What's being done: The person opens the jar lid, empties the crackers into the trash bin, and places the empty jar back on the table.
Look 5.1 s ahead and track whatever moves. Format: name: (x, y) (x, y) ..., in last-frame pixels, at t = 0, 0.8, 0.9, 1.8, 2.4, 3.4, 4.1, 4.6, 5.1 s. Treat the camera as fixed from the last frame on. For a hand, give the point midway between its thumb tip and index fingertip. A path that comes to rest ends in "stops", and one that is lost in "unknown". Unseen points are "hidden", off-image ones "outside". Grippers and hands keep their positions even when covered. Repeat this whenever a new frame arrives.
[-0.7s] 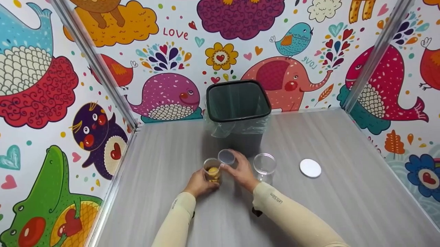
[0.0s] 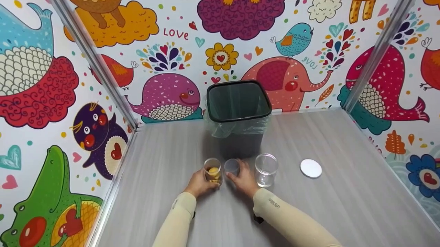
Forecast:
right hand: (232, 169) (233, 175) (233, 175) (233, 175) (233, 175) (241, 132) (268, 114) unknown

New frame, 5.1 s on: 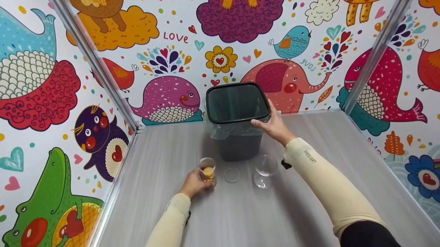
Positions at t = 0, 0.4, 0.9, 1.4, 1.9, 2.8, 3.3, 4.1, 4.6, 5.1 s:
small clear plastic jar: (208, 170) (175, 129) (212, 99) (225, 103) (224, 103) (219, 95) (182, 139) (205, 167) (205, 170) (205, 172)
yellow crackers: (208, 173) (174, 132) (209, 103) (226, 106) hidden hidden hidden hidden hidden hidden
left hand: (209, 179) (177, 138) (202, 102) (216, 97) (224, 94) (209, 99) (188, 143) (208, 175) (209, 180) (206, 180)

